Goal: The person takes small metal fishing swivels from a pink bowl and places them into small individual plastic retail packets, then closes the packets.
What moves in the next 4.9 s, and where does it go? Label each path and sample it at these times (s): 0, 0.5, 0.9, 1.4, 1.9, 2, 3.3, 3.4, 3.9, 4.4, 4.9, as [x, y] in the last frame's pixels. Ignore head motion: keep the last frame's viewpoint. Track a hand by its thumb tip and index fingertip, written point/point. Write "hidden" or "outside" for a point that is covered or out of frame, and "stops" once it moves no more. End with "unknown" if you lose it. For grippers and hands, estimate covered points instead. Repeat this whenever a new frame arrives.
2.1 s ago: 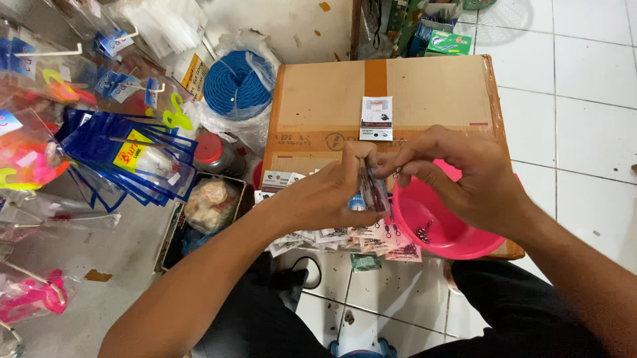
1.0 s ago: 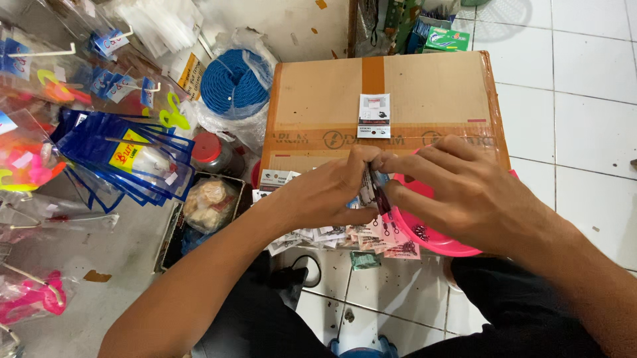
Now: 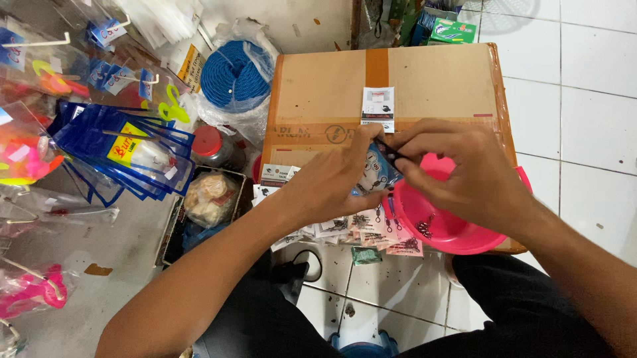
blue swivel packet with black header: [378, 167] [384, 157] [375, 166] [375, 185] [378, 189] [379, 188] [378, 193] [378, 193] [380, 193] [382, 192] [384, 184]
left hand: [391, 194]/[378, 136] [392, 184]/[391, 117] [387, 187]/[373, 134] [387, 200]/[368, 162] [381, 206]/[390, 157] [382, 208]/[393, 153] [393, 218]/[396, 157] [395, 216]/[375, 177] [384, 212]/[380, 173] [386, 212]/[390, 160] [389, 208]/[381, 162]
right hand: [399, 163]/[391, 162] [407, 152]/[400, 154] [426, 159]/[421, 152] [435, 213]/[437, 218] [433, 211]/[431, 208] [434, 199]/[434, 200] [415, 186]/[405, 185] [417, 189]/[399, 188] [411, 187]/[401, 190] [413, 189]/[398, 184] [380, 220]/[393, 162]

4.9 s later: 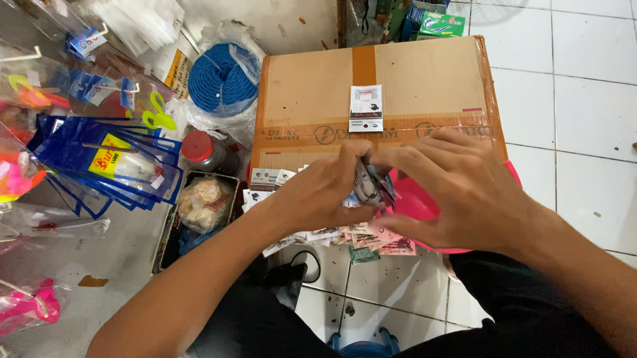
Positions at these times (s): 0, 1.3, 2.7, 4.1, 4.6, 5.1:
blue swivel packet with black header: [370, 186] [359, 175] [358, 181] [362, 184] [365, 184] [367, 181]
small metal swivel: hidden hidden [401, 178] [367, 174] hidden hidden
left hand: [378, 210]/[367, 163] [366, 193]/[359, 151] [372, 204]/[355, 159] [371, 199]/[355, 137] [374, 198]/[348, 141] [374, 199]/[360, 167]
right hand: [365, 224]/[376, 165] [408, 207]/[400, 216] [409, 177]/[402, 172] [384, 167]/[382, 167] [379, 168]/[377, 168] [384, 163]/[375, 169]

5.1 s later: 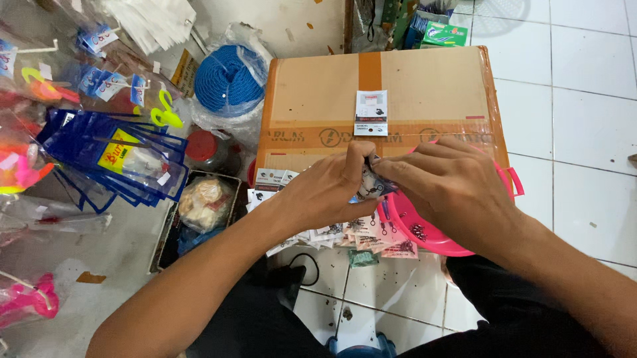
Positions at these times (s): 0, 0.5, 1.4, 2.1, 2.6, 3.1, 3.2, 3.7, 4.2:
blue swivel packet with black header: [373, 182] [376, 166] [438, 166] [398, 159] [397, 157] [388, 157] [384, 157] [380, 163] [356, 157]
left hand: [379, 201]/[366, 169] [391, 193]/[375, 129] [401, 225]/[404, 140] [380, 164]/[397, 179] [380, 160]/[400, 163] [371, 153]/[385, 162] [374, 156]/[391, 151] [371, 152]/[368, 159] [339, 151]/[345, 144]
right hand: [392, 165]/[382, 170] [393, 159]/[394, 153] [437, 142]/[450, 128] [409, 139]/[416, 116] [405, 145]/[424, 89] [411, 133]/[410, 143] [413, 136]/[413, 139] [388, 163]/[398, 140] [384, 164]/[388, 151]

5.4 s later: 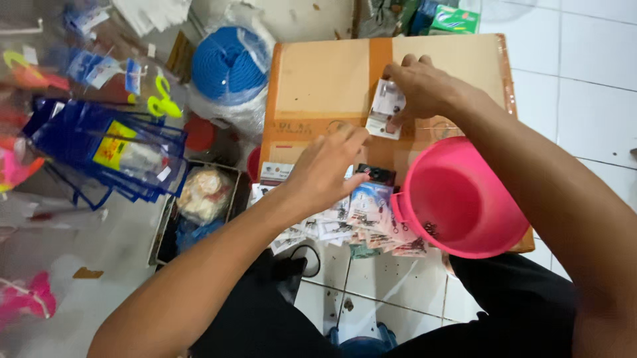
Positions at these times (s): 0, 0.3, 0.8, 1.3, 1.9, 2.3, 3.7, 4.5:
white packet with grey header: [386, 109] [384, 95] [413, 149] [419, 170] [422, 202] [417, 189] [422, 182] [391, 156]
left hand: [368, 177]/[367, 144] [375, 142]/[351, 97] [404, 140]/[406, 134] [419, 192]/[414, 176] [423, 205]/[427, 168] [410, 180]/[418, 175] [402, 178]/[399, 113] [392, 158]/[384, 164]
right hand: [391, 132]/[386, 78] [392, 90]/[398, 84] [426, 158]/[411, 144] [426, 163]/[421, 154] [418, 177]/[431, 166] [422, 185]/[440, 171] [427, 166]/[415, 153] [429, 156]/[433, 153]

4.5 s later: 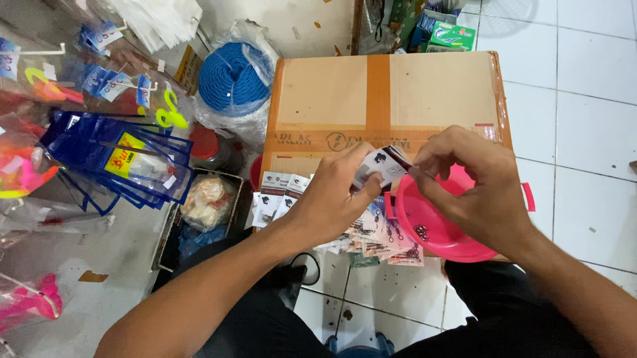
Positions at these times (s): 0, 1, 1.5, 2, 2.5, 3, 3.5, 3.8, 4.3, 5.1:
white packet with grey header: [380, 169] [376, 185] [395, 168] [392, 165] [393, 163] [389, 156] [389, 159] [384, 164] [400, 182] [406, 180]
left hand: [381, 171]/[374, 176] [391, 170]/[361, 187] [397, 196]/[387, 143] [387, 193]/[378, 151] [388, 187]/[377, 154] [384, 185]/[371, 151] [384, 188]/[371, 154] [391, 195]/[371, 164] [391, 210]/[393, 172] [402, 205]/[396, 168]
right hand: [417, 170]/[420, 167] [401, 182]/[407, 181] [414, 177]/[440, 183] [411, 181]/[418, 142] [454, 140]/[432, 132] [432, 233]/[401, 204] [418, 220]/[419, 224] [429, 211]/[419, 222] [433, 177]/[431, 171] [436, 181]/[437, 163]

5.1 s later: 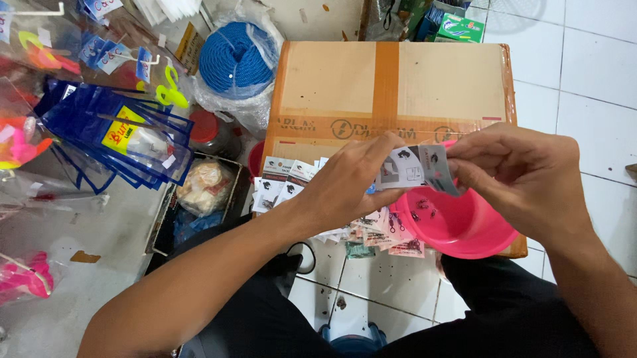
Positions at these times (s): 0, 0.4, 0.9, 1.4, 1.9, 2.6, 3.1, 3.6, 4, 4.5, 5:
white packet with grey header: [416, 168] [412, 175] [415, 172] [425, 170] [427, 177] [406, 148] [386, 133] [408, 150] [410, 162] [398, 179] [393, 175]
left hand: [409, 193]/[406, 155] [405, 198]/[409, 157] [405, 204]/[414, 150] [415, 195]/[425, 139] [408, 199]/[429, 141] [400, 186]/[405, 117] [402, 180]/[390, 121] [407, 196]/[407, 112] [410, 206]/[412, 125] [393, 210]/[415, 142] [402, 198]/[411, 140]
right hand: [447, 169]/[449, 151] [448, 176]/[445, 157] [443, 178]/[447, 145] [461, 177]/[481, 154] [483, 185]/[477, 168] [435, 210]/[422, 204] [427, 208]/[426, 210] [446, 181]/[432, 150] [441, 184]/[420, 162] [435, 180]/[430, 173] [432, 169]/[418, 155]

